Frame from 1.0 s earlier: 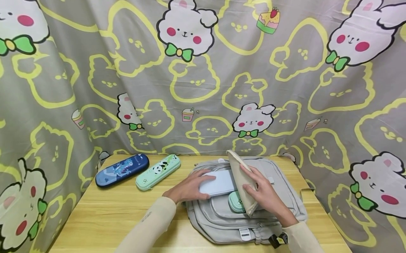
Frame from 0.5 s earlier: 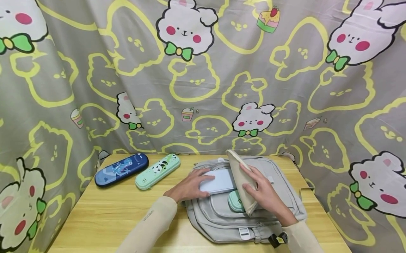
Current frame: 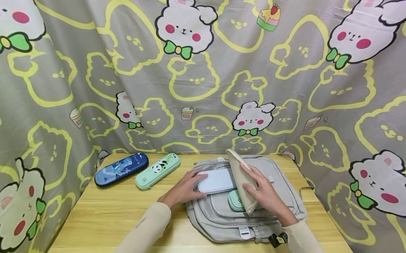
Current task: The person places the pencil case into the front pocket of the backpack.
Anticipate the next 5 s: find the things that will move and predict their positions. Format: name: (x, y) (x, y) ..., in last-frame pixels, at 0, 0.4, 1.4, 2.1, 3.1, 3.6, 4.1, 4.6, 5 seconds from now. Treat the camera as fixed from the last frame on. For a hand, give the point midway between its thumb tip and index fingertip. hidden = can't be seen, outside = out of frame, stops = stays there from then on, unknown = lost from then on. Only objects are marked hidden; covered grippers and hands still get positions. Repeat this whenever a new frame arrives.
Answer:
pale blue pencil case: (217, 182) (216, 181) (217, 180) (223, 179) (230, 178) (231, 178) stops
left hand: (207, 186) (205, 186) (206, 184) (214, 182) (226, 181) (229, 180) stops

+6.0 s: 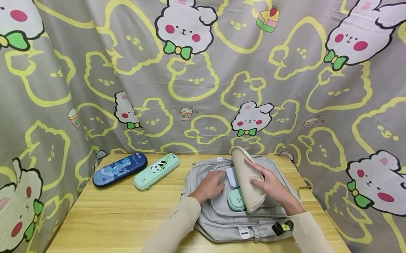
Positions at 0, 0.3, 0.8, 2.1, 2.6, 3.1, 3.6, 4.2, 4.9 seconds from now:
left hand: (226, 178) (221, 178) (208, 177) (164, 170) (148, 172) (137, 173) (129, 173) (121, 172) (113, 175)

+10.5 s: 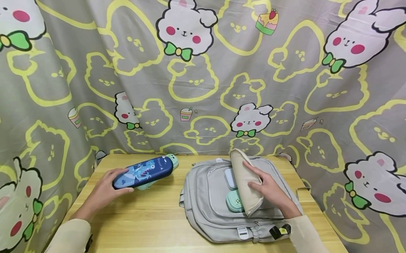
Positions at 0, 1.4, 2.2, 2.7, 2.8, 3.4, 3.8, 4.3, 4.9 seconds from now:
dark blue dinosaur pencil case: (143, 172) (174, 181) (187, 188) (196, 190) (198, 190) (206, 192) (210, 192) (213, 192) (218, 192)
left hand: (129, 180) (160, 186) (174, 192) (182, 194) (184, 194) (193, 196) (197, 196) (200, 197) (206, 196)

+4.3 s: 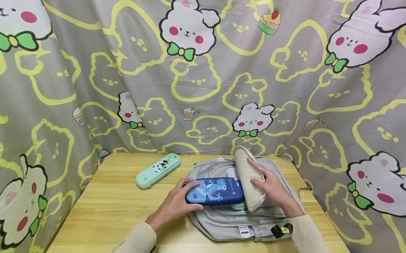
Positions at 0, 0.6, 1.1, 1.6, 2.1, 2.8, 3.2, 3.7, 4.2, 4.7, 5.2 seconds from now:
dark blue dinosaur pencil case: (215, 191) (219, 191) (226, 191) (228, 190) (231, 190) (229, 191) (229, 191) (229, 191) (229, 191) (230, 191) (232, 190)
left hand: (202, 196) (208, 195) (216, 196) (222, 195) (226, 194) (221, 195) (217, 195) (213, 195) (213, 195) (217, 196) (222, 194)

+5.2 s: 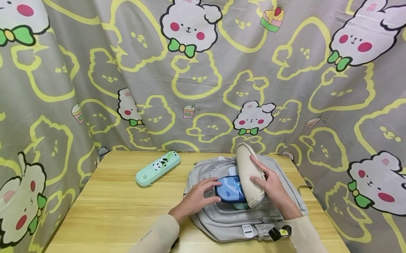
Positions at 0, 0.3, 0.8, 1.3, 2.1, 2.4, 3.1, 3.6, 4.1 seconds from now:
left hand: (222, 193) (225, 193) (231, 192) (235, 193) (232, 192) (229, 193) (210, 189) (199, 187) (189, 184)

